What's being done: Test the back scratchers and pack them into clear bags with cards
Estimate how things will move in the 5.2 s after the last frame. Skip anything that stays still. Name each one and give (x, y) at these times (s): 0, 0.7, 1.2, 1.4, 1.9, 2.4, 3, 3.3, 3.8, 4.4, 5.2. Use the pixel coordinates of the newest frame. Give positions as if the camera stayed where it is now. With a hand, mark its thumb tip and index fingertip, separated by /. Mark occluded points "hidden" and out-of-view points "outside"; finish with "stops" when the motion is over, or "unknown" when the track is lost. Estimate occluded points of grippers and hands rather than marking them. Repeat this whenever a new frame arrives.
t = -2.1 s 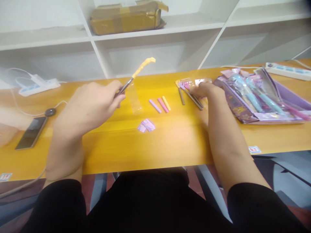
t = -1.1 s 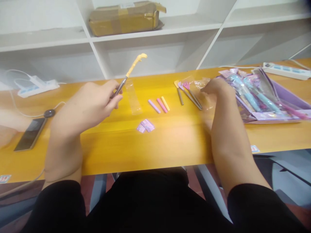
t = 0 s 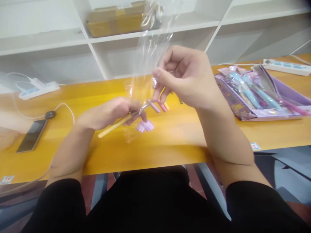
yellow back scratcher with metal shaft and yellow grip: (138, 113) (151, 83) (153, 115) (144, 116) (183, 101) (151, 108) (154, 103) (147, 104) (150, 96) (152, 99) (150, 94)
long clear plastic bag: (146, 68) (143, 76) (110, 53) (100, 46) (68, 40) (66, 47) (65, 43) (59, 50) (63, 75) (63, 74) (56, 75)
left hand: (135, 107)/(147, 126) (157, 100)/(148, 111) (139, 76)/(124, 98) (139, 77)/(121, 100) (123, 67)/(111, 95) (130, 70)/(119, 94) (121, 86)/(115, 89) (110, 74)/(113, 90) (131, 74)/(126, 92) (144, 90)/(141, 96) (146, 88)/(140, 82)
right hand: (142, 71)/(162, 74) (146, 61)/(151, 77) (151, 118)/(161, 133) (146, 120)/(154, 133) (160, 86)/(169, 112) (146, 115)/(159, 130) (149, 112)/(170, 127) (144, 109)/(159, 126) (142, 102)/(157, 117) (146, 108)/(156, 118) (140, 100)/(160, 114)

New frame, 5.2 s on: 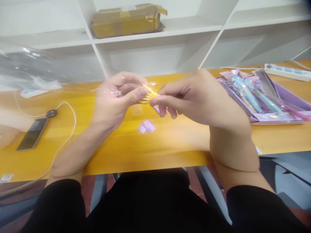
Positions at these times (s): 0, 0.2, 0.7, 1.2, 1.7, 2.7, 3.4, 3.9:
yellow back scratcher with metal shaft and yellow grip: (154, 96) (153, 96) (152, 93) (146, 80) (143, 80) (140, 80) (136, 82) (133, 79)
long clear plastic bag: (63, 74) (67, 62) (62, 65) (56, 52) (60, 47) (67, 45) (71, 52) (80, 50)
left hand: (151, 89)/(144, 83) (149, 83)/(146, 87) (138, 81)/(135, 81) (104, 56)/(112, 62) (111, 48)/(125, 68) (51, 25)/(131, 59) (122, 58)/(137, 79) (141, 84)/(133, 105)
right hand: (144, 101)/(163, 115) (143, 100)/(162, 114) (142, 95)/(162, 104) (147, 85)/(169, 104) (143, 85)/(166, 105) (138, 85)/(154, 105) (134, 87)/(152, 107) (135, 87)/(151, 108)

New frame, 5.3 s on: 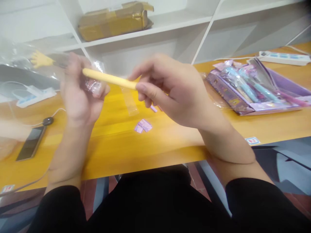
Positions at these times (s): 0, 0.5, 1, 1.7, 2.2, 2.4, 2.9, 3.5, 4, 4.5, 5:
yellow back scratcher with metal shaft and yellow grip: (84, 71) (84, 71) (95, 67) (86, 68) (119, 89) (118, 87) (118, 79) (102, 68) (88, 63) (84, 64) (88, 69)
long clear plastic bag: (51, 65) (75, 68) (94, 68) (82, 71) (112, 81) (112, 81) (118, 80) (97, 66) (78, 60) (75, 60) (81, 65)
left hand: (56, 29)/(88, 75) (86, 50)/(117, 87) (115, 59)/(126, 96) (106, 57)/(123, 91) (119, 60)/(132, 90) (113, 58)/(124, 96) (134, 82)/(126, 99) (129, 81)/(127, 92) (143, 110)/(135, 101) (141, 116)/(129, 108) (138, 115)/(129, 112)
right hand: (131, 88)/(132, 87) (128, 92)/(129, 97) (125, 96)/(132, 94) (127, 94)/(131, 90) (124, 96)/(116, 91) (120, 104)/(122, 88) (128, 110)/(125, 113) (128, 101)/(134, 102) (132, 101)/(140, 101) (121, 104)/(138, 90) (121, 102)/(151, 105)

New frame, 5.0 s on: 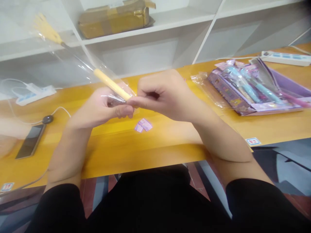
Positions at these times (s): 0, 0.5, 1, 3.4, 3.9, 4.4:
yellow back scratcher with metal shaft and yellow grip: (88, 67) (78, 68) (71, 74) (131, 116) (131, 119) (130, 122)
long clear plastic bag: (82, 62) (69, 63) (61, 68) (120, 104) (122, 108) (120, 112)
left hand: (139, 115)/(130, 111) (136, 113)/(133, 117) (133, 131)/(137, 126) (122, 90)/(106, 66) (112, 83)/(104, 78) (111, 85)/(111, 78)
right hand: (122, 100)/(152, 104) (129, 104)/(130, 121) (126, 112)/(140, 123) unknown

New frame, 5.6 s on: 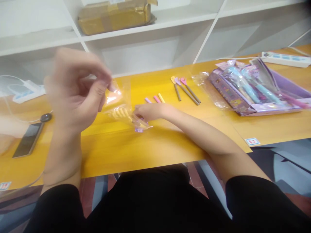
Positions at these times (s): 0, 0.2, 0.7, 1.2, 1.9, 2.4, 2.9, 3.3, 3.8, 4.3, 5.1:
yellow back scratcher with metal shaft and yellow grip: (132, 120) (133, 120) (131, 122) (134, 121) (135, 128) (133, 126) (133, 126) (133, 127) (136, 127) (132, 130) (138, 131)
long clear plastic bag: (121, 109) (121, 109) (119, 112) (122, 108) (123, 120) (125, 117) (128, 119) (127, 120) (132, 125) (130, 128) (135, 129)
small purple printed card: (143, 122) (143, 123) (145, 117) (148, 83) (128, 87) (130, 88) (129, 90) (127, 98) (128, 111) (127, 117) (134, 119)
left hand: (113, 79)/(107, 72) (118, 82)/(121, 76) (118, 86)/(113, 70) (127, 95)/(116, 68) (121, 97)/(125, 82) (121, 100)/(119, 89) (120, 101)/(116, 89) (119, 94)/(119, 95) (124, 100)/(121, 111) (134, 97)/(135, 93) (142, 101)/(139, 97)
right hand: (143, 124)/(142, 124) (146, 124)/(144, 123) (145, 114)/(148, 111) (153, 89)/(150, 74) (135, 101)/(148, 106) (145, 96)/(152, 102) (142, 100)/(152, 110) (146, 107)/(144, 104) (150, 117)/(134, 112) (151, 124)/(135, 124) (143, 120)/(149, 118)

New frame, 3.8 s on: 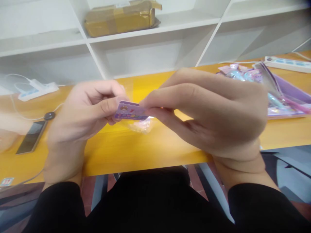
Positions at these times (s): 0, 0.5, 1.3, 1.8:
long clear plastic bag: (135, 124) (133, 128) (138, 129) (139, 130)
small purple printed card: (132, 111) (130, 117) (137, 118) (137, 121)
left hand: (128, 100)/(124, 111) (138, 98)/(138, 94) (146, 101)/(143, 98) (142, 103)/(145, 100)
right hand: (152, 117)/(138, 112) (153, 125)/(138, 123) (146, 120)/(152, 118) (160, 113)/(148, 118)

